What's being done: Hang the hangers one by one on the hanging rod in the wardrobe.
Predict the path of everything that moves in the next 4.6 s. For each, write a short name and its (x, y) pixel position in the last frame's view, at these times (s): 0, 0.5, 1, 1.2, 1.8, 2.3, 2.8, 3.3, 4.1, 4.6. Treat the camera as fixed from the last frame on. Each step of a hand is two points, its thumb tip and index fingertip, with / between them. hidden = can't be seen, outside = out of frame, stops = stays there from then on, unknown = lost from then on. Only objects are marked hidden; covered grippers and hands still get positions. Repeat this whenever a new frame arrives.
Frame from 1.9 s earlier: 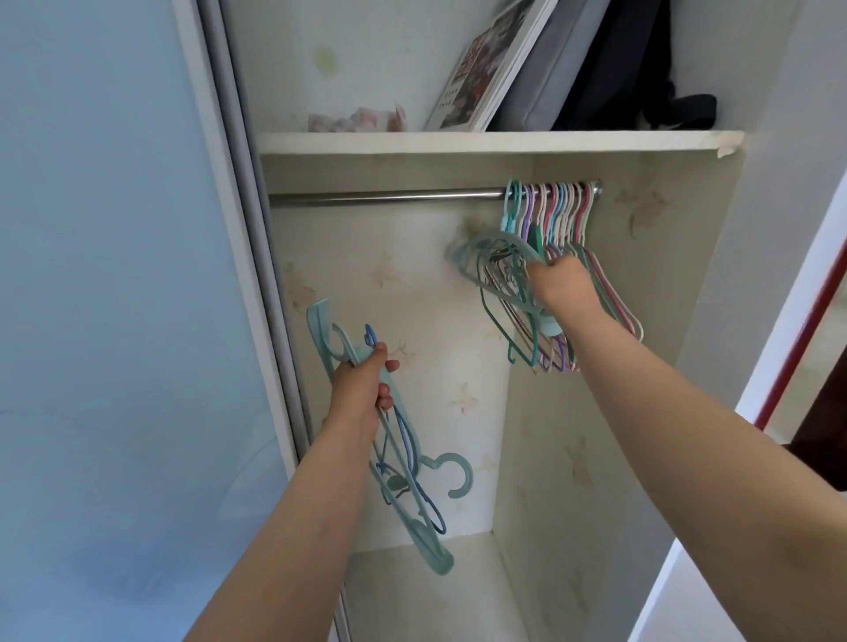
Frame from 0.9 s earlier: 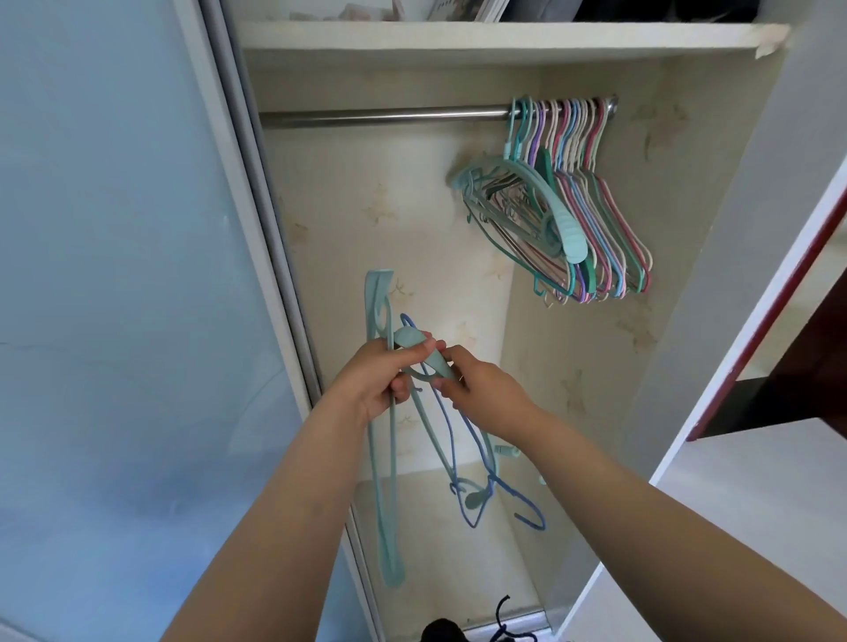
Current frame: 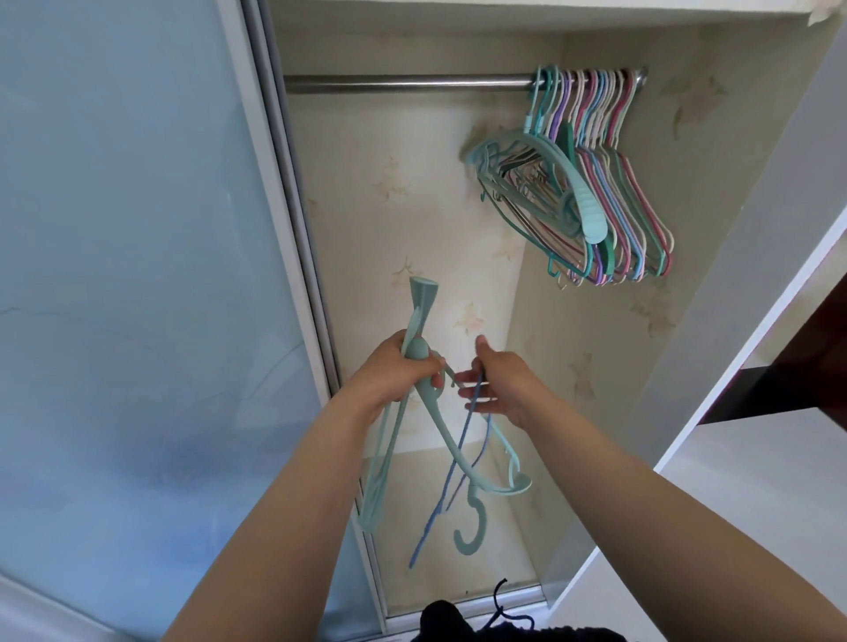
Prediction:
blue wire hanger: (455, 457) (490, 414) (529, 412) (525, 394) (475, 353) (586, 439) (468, 504) (497, 315) (476, 188) (508, 197)
wide teal plastic hanger: (463, 443) (439, 437) (437, 416) (397, 428) (420, 443) (371, 387) (381, 413) (384, 397) (423, 383) (450, 394)
wide teal plastic hanger: (394, 408) (392, 436) (369, 437) (374, 447) (407, 437) (373, 440) (375, 407) (374, 384) (403, 363) (428, 389)
left hand: (440, 360)/(432, 352) (429, 390)/(420, 375) (388, 373)/(366, 371) (394, 379)/(378, 375) (391, 366)/(388, 370) (374, 379)/(369, 379) (383, 342)/(386, 341) (385, 309)/(393, 315) (381, 271)/(397, 278) (409, 280)/(418, 287)
right hand: (477, 338)/(470, 370) (573, 357)/(556, 343) (660, 393)/(669, 387) (679, 401)/(691, 398) (598, 315)/(568, 305) (523, 371)/(516, 400) (472, 407)/(487, 430) (469, 390)/(486, 387) (536, 240)/(537, 235) (585, 262)/(568, 222)

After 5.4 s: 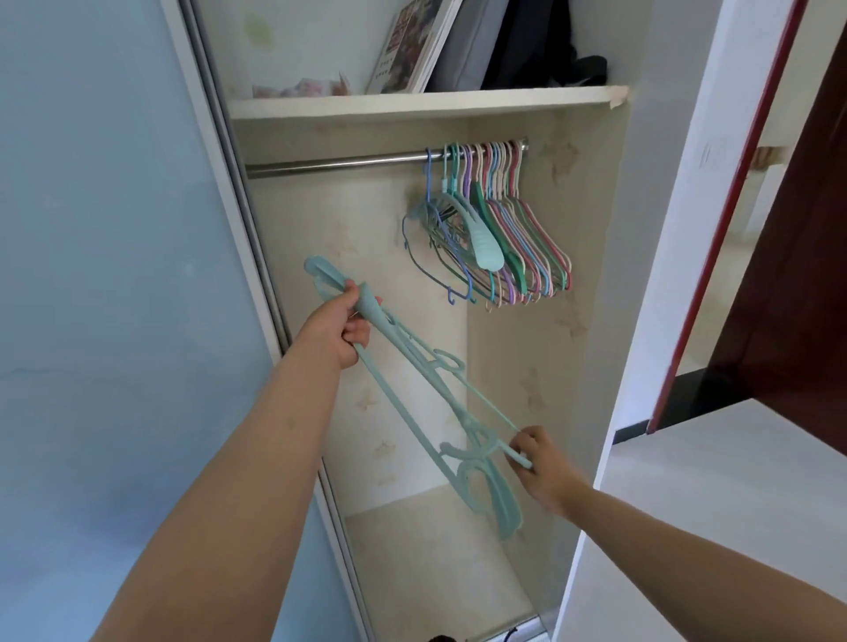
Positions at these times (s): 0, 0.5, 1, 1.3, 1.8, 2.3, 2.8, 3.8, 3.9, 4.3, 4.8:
wide teal plastic hanger: (443, 384) (437, 352) (428, 387) (430, 370) (416, 361) (391, 220) (426, 224) (453, 222) stops
wide teal plastic hanger: (413, 397) (436, 451) (401, 426) (383, 414) (362, 397) (362, 334) (378, 314) (438, 365) (443, 376) (450, 356) (425, 234)
left hand: (360, 284)/(375, 299) (394, 324)/(426, 353) (351, 333)/(373, 353) (342, 321)/(366, 342) (338, 326)/(355, 346) (329, 275)/(340, 289) (334, 250)/(350, 266) (380, 321)/(354, 301) (396, 298)/(388, 279) (426, 278)/(406, 313) (364, 253)/(359, 261)
right hand: (506, 459)/(508, 456) (487, 432)/(488, 412) (472, 445)/(477, 424) (464, 420)/(465, 432) (441, 382)/(454, 392) (393, 213)/(407, 247) (434, 200)/(439, 237) (501, 368)/(524, 392) (501, 366)/(533, 380) (510, 343)/(546, 351) (496, 254)/(484, 237)

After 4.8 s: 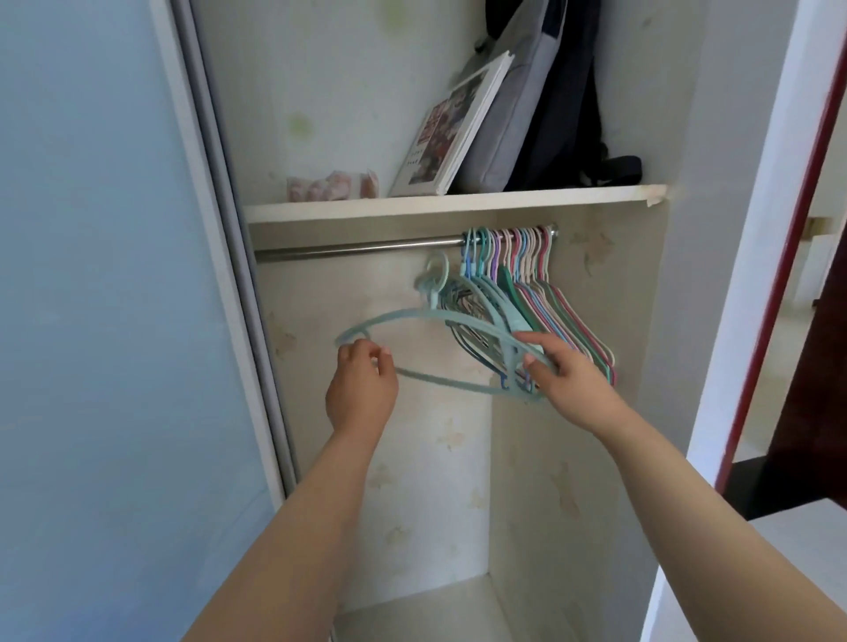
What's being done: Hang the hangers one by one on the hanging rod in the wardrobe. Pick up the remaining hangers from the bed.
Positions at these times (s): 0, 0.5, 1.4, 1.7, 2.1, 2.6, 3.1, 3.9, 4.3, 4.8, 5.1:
wide teal plastic hanger: (443, 344) (449, 303) (514, 342) hidden hidden hidden hidden hidden hidden hidden hidden
left hand: (380, 346)/(375, 352) (366, 374)/(368, 384) outside unknown
right hand: (523, 356)/(510, 337) (488, 310)/(481, 287) outside unknown

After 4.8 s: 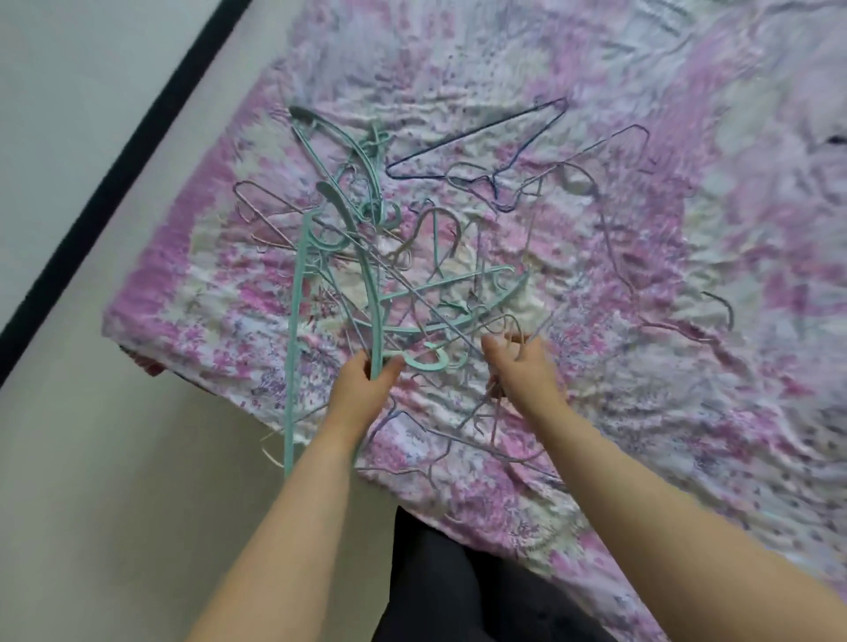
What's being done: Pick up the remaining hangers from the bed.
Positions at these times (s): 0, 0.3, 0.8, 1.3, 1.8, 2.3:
bunch of assorted hangers: (430, 324) (395, 305) (409, 291) (414, 299) (418, 313) (395, 358)
left hand: (402, 352)/(393, 368) (361, 330)/(355, 323) (380, 324)/(361, 313) (389, 321)/(356, 331) (392, 332)/(383, 340) (357, 384)/(361, 400)
right hand: (483, 333)/(504, 341) (426, 330)/(457, 311) (440, 320)/(463, 308) (459, 304)/(508, 303) (471, 333)/(469, 334) (480, 312)/(456, 333)

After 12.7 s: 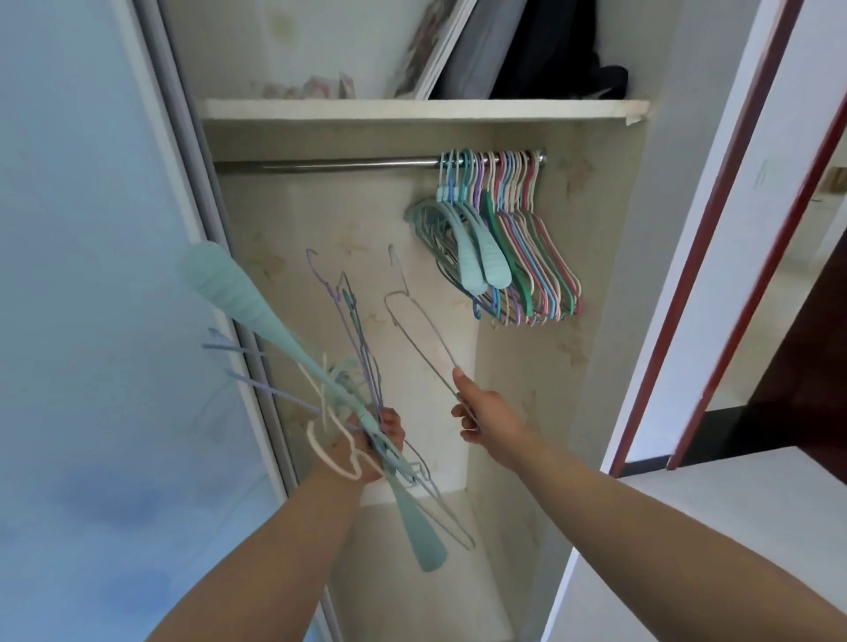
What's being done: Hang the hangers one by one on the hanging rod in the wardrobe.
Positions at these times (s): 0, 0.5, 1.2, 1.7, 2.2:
gray wire hanger: (423, 338) (413, 233) (438, 257) stops
dark green wire hanger: hidden hidden hidden (453, 433) (442, 469)
right hand: (454, 369)/(451, 397) (432, 227)/(424, 259) (465, 476)/(466, 472) (422, 422)/(451, 406) (448, 487)/(434, 457)

